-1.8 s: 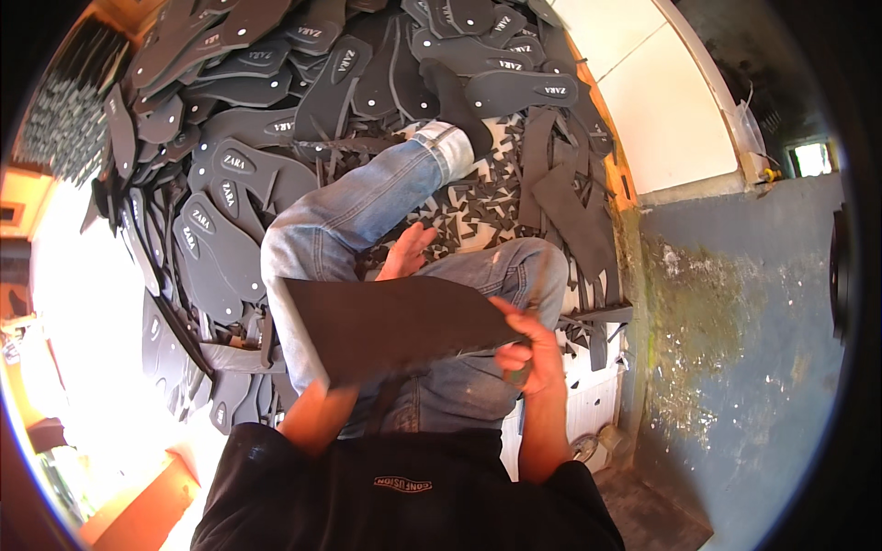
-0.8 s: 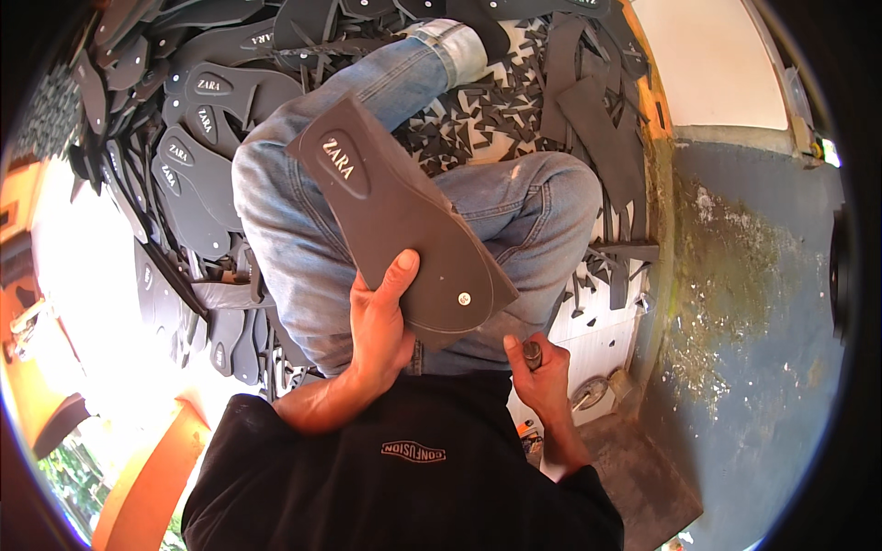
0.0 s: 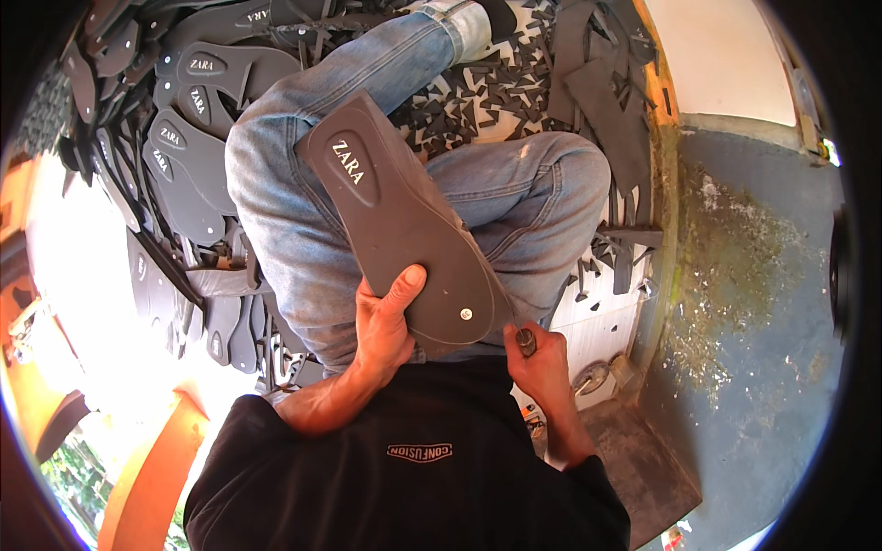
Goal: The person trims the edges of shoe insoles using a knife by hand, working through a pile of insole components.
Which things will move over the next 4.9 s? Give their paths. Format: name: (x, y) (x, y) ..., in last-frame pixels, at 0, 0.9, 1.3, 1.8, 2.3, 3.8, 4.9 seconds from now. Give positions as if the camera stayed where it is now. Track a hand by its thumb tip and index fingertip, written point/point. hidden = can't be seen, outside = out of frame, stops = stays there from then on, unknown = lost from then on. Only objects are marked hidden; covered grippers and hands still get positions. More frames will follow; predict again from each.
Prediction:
black ZARA insole: (405, 227) (400, 230) (398, 232) (396, 235) (397, 230) (395, 154) (392, 282)
trimming knife: (524, 335) (512, 322) (498, 293) hidden hidden (585, 164) (468, 226)
left hand: (415, 270)/(419, 249) (411, 283)/(416, 268) (412, 285)/(418, 268) (413, 285)/(419, 271) (419, 286)/(424, 271) (204, 178)/(277, 128) (388, 195)/(391, 204)
right hand: (509, 331)/(519, 343) (493, 323)/(500, 319) (483, 303)/(491, 296) (440, 273)/(447, 263) (406, 247)/(416, 226) (525, 189)/(531, 199) (460, 232)/(472, 237)

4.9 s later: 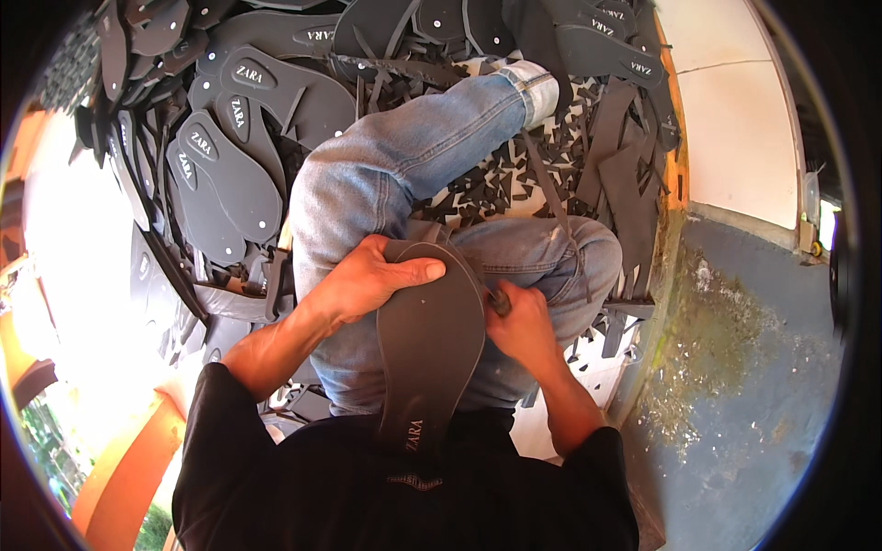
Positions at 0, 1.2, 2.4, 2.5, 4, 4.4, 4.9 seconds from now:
black ZARA insole: (427, 344) (470, 267) (407, 343) (407, 342) (451, 251) (437, 264) (476, 68)
trimming knife: (493, 295) (565, 361) (491, 323) (490, 323) (559, 352) (545, 336) (560, 308)
left hand: (436, 265)/(431, 269) (514, 312)/(519, 293) (424, 255)/(431, 267) (426, 257)/(432, 268) (521, 307)/(525, 300) (506, 326)/(510, 312) (548, 209)/(536, 151)
right hand: (486, 300)/(496, 305) (551, 350)/(554, 374) (474, 324)/(497, 344) (474, 325)/(496, 344) (545, 347)/(549, 374) (531, 343)/(539, 357) (544, 309)/(543, 323)

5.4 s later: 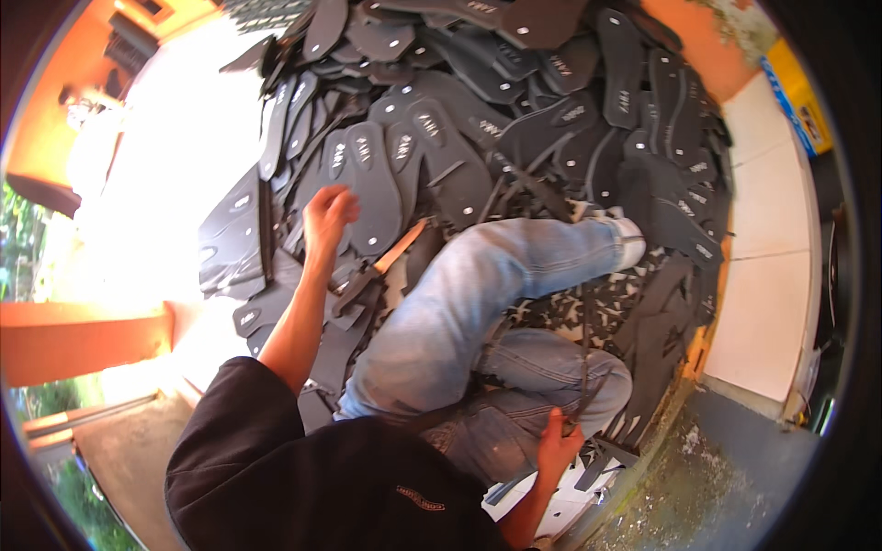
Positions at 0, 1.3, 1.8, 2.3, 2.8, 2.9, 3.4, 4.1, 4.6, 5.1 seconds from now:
black ZARA insole: (620, 69) (620, 69) (620, 69) (620, 69) (620, 69) (620, 69) (699, 104) (682, 100) stops
trimming knife: (573, 420) (606, 412) (606, 408) (606, 404) (596, 406) (598, 403) (586, 407) (595, 399) stops
black ZARA insole: (549, 19) (549, 19) outside (569, 29) (588, 25) (597, 28) (605, 6) stops
left hand: (347, 193)/(349, 188) (498, 88)/(503, 42) (519, 28)/outside (536, 80)/(521, 54) (570, 34)/(559, 45) (578, 38)/(569, 51) (671, 120)/(660, 118) (596, 134)/(581, 100) (604, 139)/(577, 111) (611, 158)/(584, 131)
right hand: (558, 410)/(552, 425) (596, 401)/(590, 416) (592, 395)/(583, 413) (594, 397)/(588, 409) (587, 394)/(583, 409) (586, 395)/(581, 409) (583, 390)/(579, 404) (592, 384)/(586, 400) stops

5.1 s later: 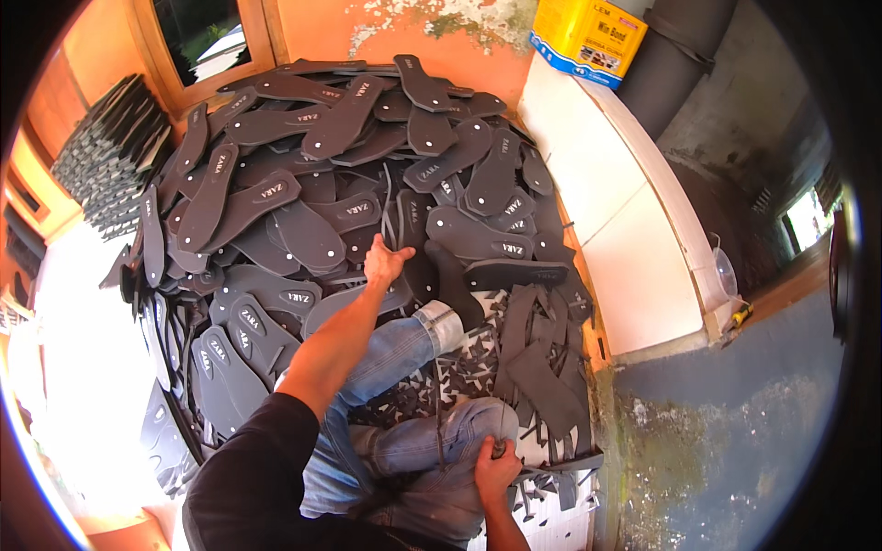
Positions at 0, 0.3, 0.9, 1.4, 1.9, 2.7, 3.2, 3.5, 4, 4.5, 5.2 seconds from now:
trimming knife: (499, 446) (500, 445) (505, 451) (509, 447) (508, 446) (508, 446) (506, 448) (499, 448) (504, 450) (510, 441) (529, 440)
bunch of black insoles: (412, 241) (385, 222) (447, 75) (444, 91) stops
black ZARA insole: hidden hidden (355, 288) (355, 288) (355, 288) (368, 306) (385, 269) (468, 77) (500, 106) stops
black ZARA insole: hidden hidden hidden (338, 234) (329, 260) (366, 223) stops
left hand: (412, 249)/(382, 238) (379, 229)/(361, 223) (423, 74)/(388, 79) (343, 241)/(338, 203) (327, 251)/(317, 246) (372, 306)/(356, 294) (380, 270)/(381, 238) (406, 156)/(378, 136) (469, 209)/(460, 202) (200, 407)/(198, 405) (279, 448)/(265, 440)
right hand: (490, 438)/(496, 449) (492, 438)/(496, 450) (496, 441)/(500, 453) (498, 439)/(503, 452) (498, 437)/(502, 449) (499, 437)/(503, 448) (498, 440)/(503, 451) (491, 439)/(497, 450) (496, 442)/(500, 452) (498, 431)/(504, 438) (509, 432)/(525, 427)

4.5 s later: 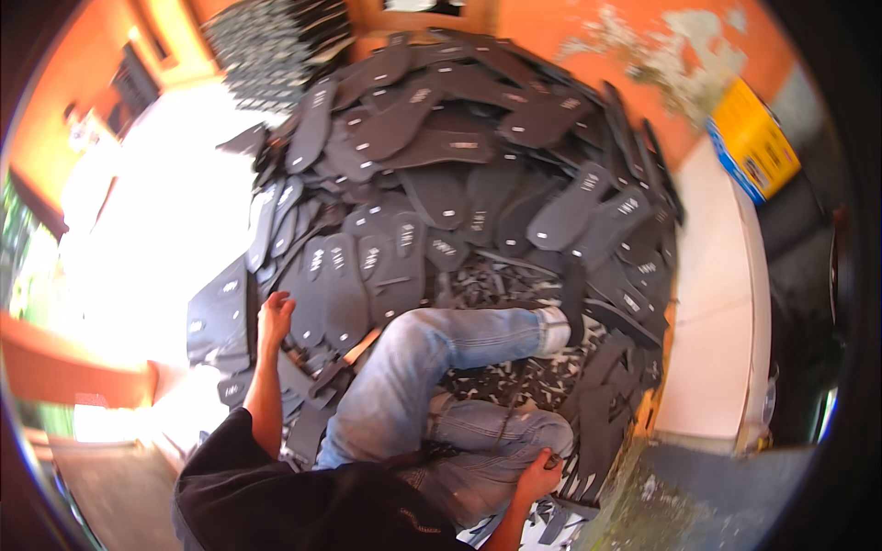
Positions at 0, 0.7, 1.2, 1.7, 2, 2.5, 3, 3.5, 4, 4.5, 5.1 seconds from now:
trimming knife: (553, 461) (567, 468) (518, 429) (472, 381) (480, 387) (487, 397) (494, 405) (500, 394) (507, 395) (503, 391) (500, 407)
long dark-handled knife: (351, 358) (361, 357) (319, 366) (477, 369) (467, 389) (461, 392) (463, 383) (476, 383) (453, 372) (451, 372) (462, 377)
left hand: (288, 301)/(284, 298) (344, 373)/(333, 359) (308, 402)/(309, 388) (438, 387)/(435, 395) (435, 394)/(431, 378) (439, 396)/(438, 380) (442, 392)/(442, 377) (446, 390)/(445, 376) (438, 381)/(436, 362) (430, 385)/(429, 365) (435, 390)/(433, 372)
right hand: (550, 448)/(547, 457) (558, 454)/(567, 456) (500, 443)/(501, 447) (474, 407)/(475, 405) (482, 407)/(469, 414) (489, 417)/(477, 421) (496, 412)/(481, 415) (501, 407)/(488, 410) (507, 407)/(492, 410) (502, 396)/(488, 400) (505, 411)/(489, 416)

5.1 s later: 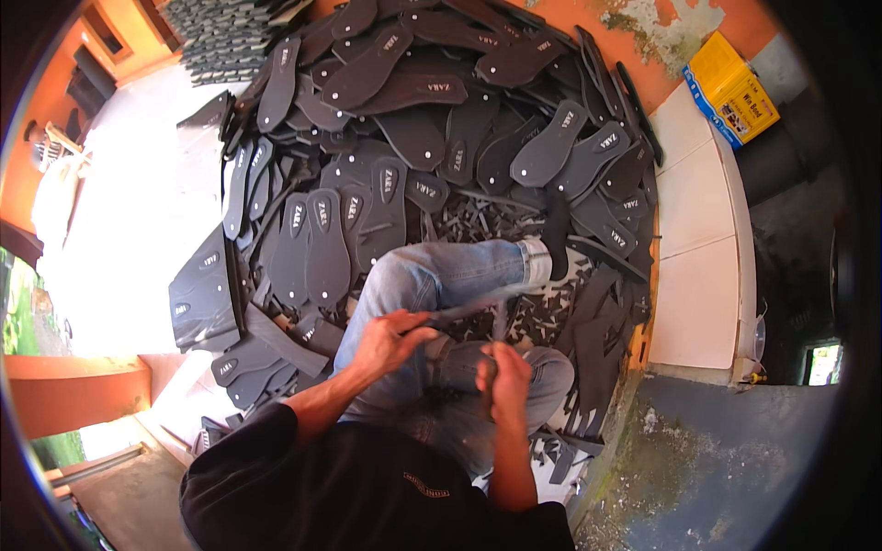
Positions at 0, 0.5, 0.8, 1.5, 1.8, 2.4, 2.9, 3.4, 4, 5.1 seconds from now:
trimming knife: (496, 342) (492, 331) (527, 363) (507, 371) (506, 371) (527, 368) (520, 343) (497, 342) (708, 374) (549, 411)
long dark-handled knife: (455, 313) (436, 311) (311, 339) (312, 370) stops
large black sheet of uncut insoles: (204, 293) (204, 293) (204, 293) (206, 293) (200, 280) (252, 232) (309, 244) (301, 270) (387, 251) (510, 321)
left hand: (428, 331)/(423, 313) (415, 335)/(410, 316) (301, 363)/(299, 360) (194, 331)/(203, 337) (185, 320)/(187, 326) (342, 207)/(377, 194) (239, 286)/(242, 292) (237, 289)/(252, 274) (362, 299)/(377, 283) (413, 335)/(421, 333)
right hand: (502, 345)/(486, 352) (495, 338)/(480, 347) (528, 372)/(517, 381) (507, 384)/(507, 390) (505, 383)/(507, 389) (507, 383)/(514, 378) (491, 353)/(497, 346) (471, 345)/(488, 341) (698, 373)/(687, 366) (522, 416)/(517, 420)

